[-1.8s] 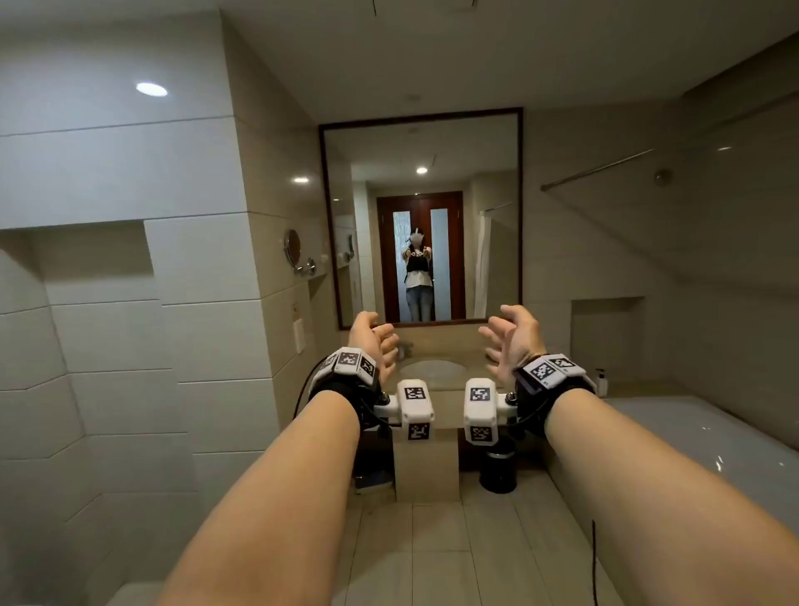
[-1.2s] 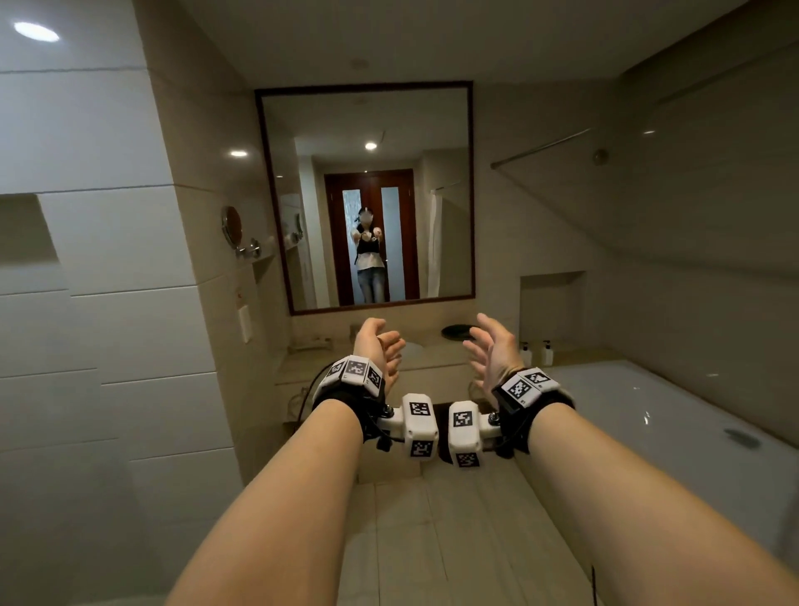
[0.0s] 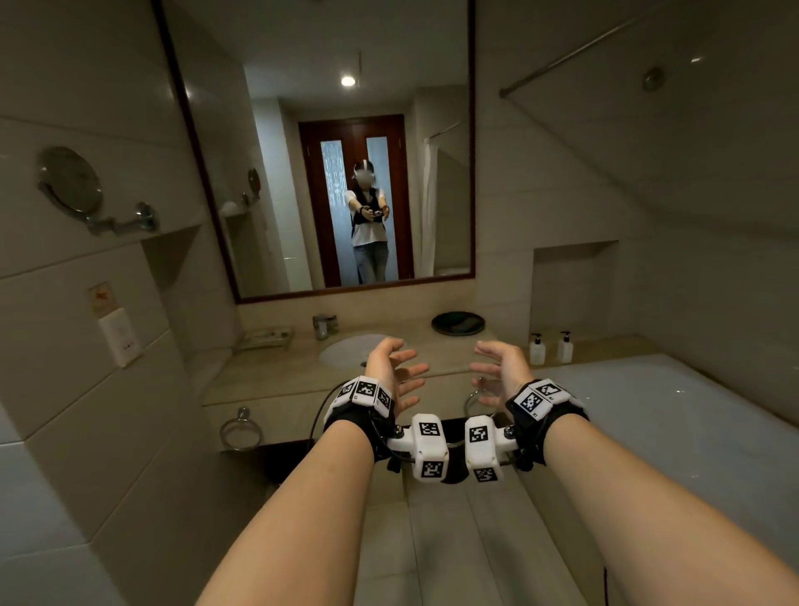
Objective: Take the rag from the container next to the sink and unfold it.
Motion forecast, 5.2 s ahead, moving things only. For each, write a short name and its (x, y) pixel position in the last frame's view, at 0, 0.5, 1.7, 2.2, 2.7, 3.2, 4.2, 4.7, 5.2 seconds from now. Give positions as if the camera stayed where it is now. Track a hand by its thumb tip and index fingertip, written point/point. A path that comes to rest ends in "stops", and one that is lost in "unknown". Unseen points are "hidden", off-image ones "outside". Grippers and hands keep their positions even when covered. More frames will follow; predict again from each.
dark green striped rag: hidden (466, 325) (466, 325) (466, 325) (466, 326) (467, 332) (461, 304) stops
left hand: (405, 341)/(424, 351) (411, 305)/(426, 314) (442, 272)/(449, 277) (446, 282)/(453, 288) (456, 314)/(455, 319) (458, 329)/(456, 329) (463, 306)/(458, 307) (459, 293)/(459, 301) (455, 303)/(450, 300)
right hand: (475, 344)/(468, 350) (466, 313)/(463, 318) (475, 277)/(471, 281) (472, 288)/(471, 292) (473, 313)/(476, 318) (472, 324)/(475, 323) (462, 292)/(462, 297) (465, 298)/(465, 307) (464, 301)/(467, 307)

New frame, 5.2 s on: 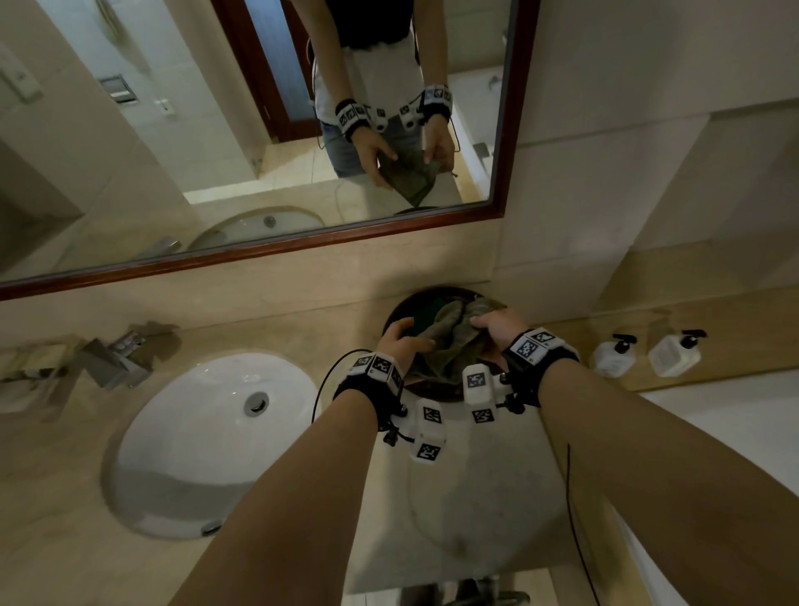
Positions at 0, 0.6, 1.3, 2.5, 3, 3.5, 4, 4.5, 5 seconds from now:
dark green striped rag: (452, 340) (451, 338) (455, 349) (425, 338) (435, 347) (422, 406) outside outside outside
left hand: (436, 350)/(424, 324) (433, 336)/(430, 338) (419, 369)/(440, 345) unknown
right hand: (464, 324)/(471, 325) (457, 343)/(461, 311) (465, 330)/(467, 300) (504, 322)/(494, 305) (512, 307)/(512, 311) (528, 359)/(533, 370) outside outside outside

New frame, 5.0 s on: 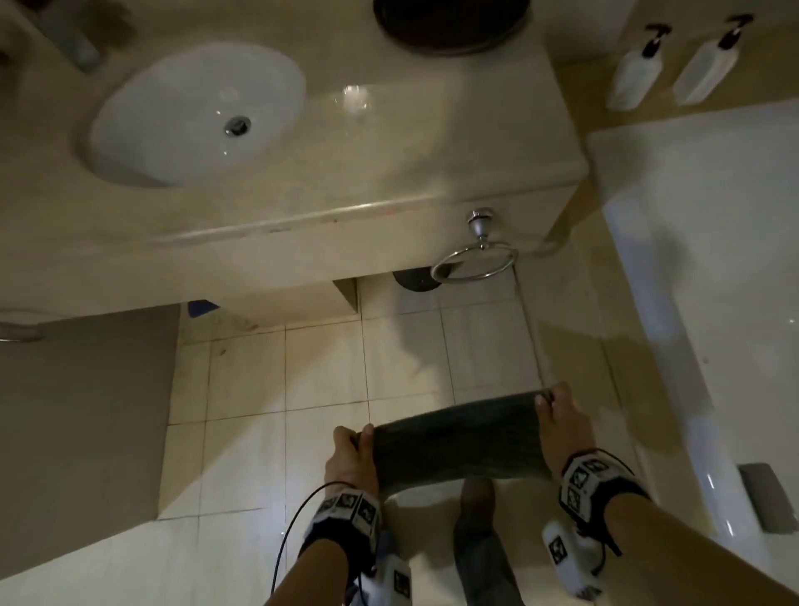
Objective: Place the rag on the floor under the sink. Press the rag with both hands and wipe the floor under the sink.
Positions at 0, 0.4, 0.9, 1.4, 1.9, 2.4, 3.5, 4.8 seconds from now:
dark green striped rag: (459, 441) (444, 487) (437, 470) (449, 438) (442, 446) (446, 409) (480, 316) (409, 352)
left hand: (367, 423)/(360, 442) (374, 458)/(367, 471) (391, 446)/(385, 455) (417, 424)/(410, 414) (437, 450)/(424, 431) (444, 410)/(428, 393) (480, 319)/(465, 301) (409, 352)/(390, 336)
right hand: (540, 395)/(544, 404) (511, 456)/(516, 458) (479, 447)/(482, 450) (478, 416)/(482, 405) (448, 439)/(461, 425) (453, 407)/(465, 390) (488, 313)/(501, 300) (416, 348)/(426, 331)

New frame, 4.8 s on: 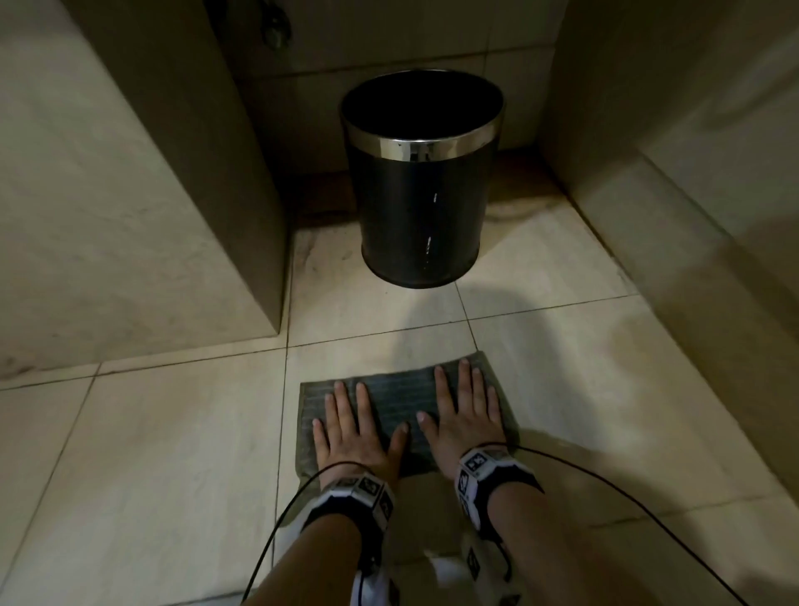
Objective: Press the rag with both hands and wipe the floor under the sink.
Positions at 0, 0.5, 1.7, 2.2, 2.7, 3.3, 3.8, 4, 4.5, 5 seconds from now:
dark green striped rag: (402, 417) (426, 570) (627, 443) (583, 357) (533, 349) (513, 431) (611, 534) (662, 517) (591, 411) (458, 357)
left hand: (401, 417)/(353, 378) (432, 585)/(366, 518) (639, 444)/(572, 395) (594, 360)/(546, 319) (540, 355)/(498, 318) (515, 431)/(462, 392) (623, 543)/(544, 469) (674, 526)/(592, 459) (596, 416)/(546, 366) (457, 360)/(422, 321)
right hand: (420, 407)/(442, 363) (448, 546)/(467, 516) (651, 435)/(672, 390) (606, 350)/(622, 318) (555, 342)/(573, 309) (536, 416)/(557, 374) (655, 530)/(662, 464) (716, 511)/(716, 451) (609, 399)/(633, 361) (472, 346)/(496, 312)

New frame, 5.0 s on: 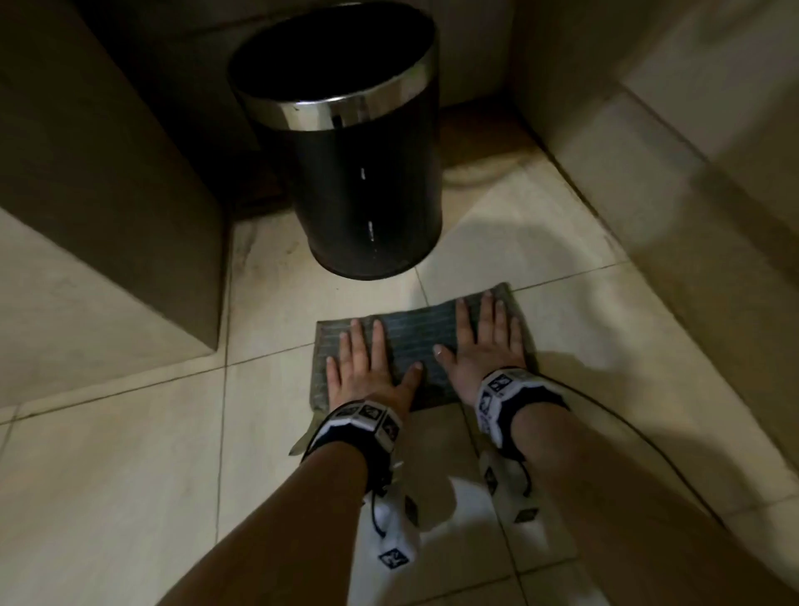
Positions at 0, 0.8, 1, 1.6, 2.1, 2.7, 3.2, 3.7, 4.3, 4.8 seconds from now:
dark green striped rag: (421, 356) (322, 483) (343, 590) outside outside (146, 601) (135, 559) (155, 580) (156, 469) (145, 556)
left hand: (419, 361)/(377, 318) (321, 492)/(259, 450) (356, 603)/(300, 546) outside outside/(159, 604) outside/(87, 544) (124, 574)/(79, 505) (147, 596)/(128, 556) (163, 473)/(120, 428) (152, 559)/(110, 490)
right hand: (435, 342)/(462, 298) (342, 463)/(364, 400) (350, 582)/(389, 488) outside/(489, 557) outside/(302, 570) (167, 591)/(231, 528) (147, 546)/(222, 495) (160, 579)/(219, 504) (169, 453)/(206, 395) (143, 557)/(208, 480)

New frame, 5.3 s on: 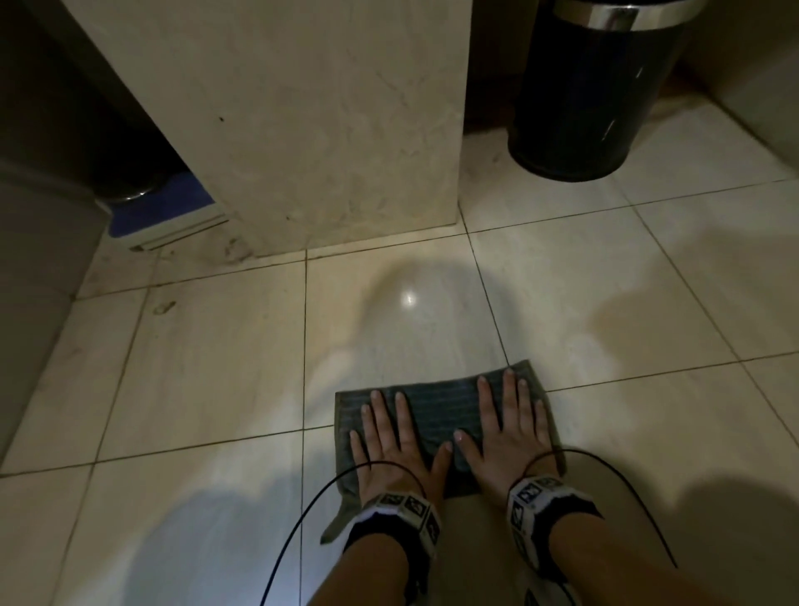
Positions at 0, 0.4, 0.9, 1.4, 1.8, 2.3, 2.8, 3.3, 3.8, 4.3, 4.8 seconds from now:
dark green striped rag: (443, 437) (421, 366) (346, 331) (502, 364) (461, 369) (394, 407) (436, 413) (328, 402) (412, 278) (321, 281) (282, 366)
left hand: (450, 440)/(389, 394) (428, 367)/(377, 331) (348, 337)/(307, 308) (508, 374)/(454, 341) (459, 378)/(421, 329) (400, 415)/(349, 371) (423, 407)/(389, 369) (313, 396)/(279, 365) (399, 274)/(373, 249) (306, 280)/(287, 255) (277, 376)/(249, 354)
right hand: (456, 431)/(484, 393) (432, 353)/(459, 308) (358, 323)/(380, 281) (516, 352)/(546, 313) (472, 354)/(511, 320) (411, 399)/(439, 350) (444, 399)/(483, 358) (336, 400)/(367, 364) (420, 268)/(449, 239) (325, 272)/(356, 242) (278, 350)/(321, 314)

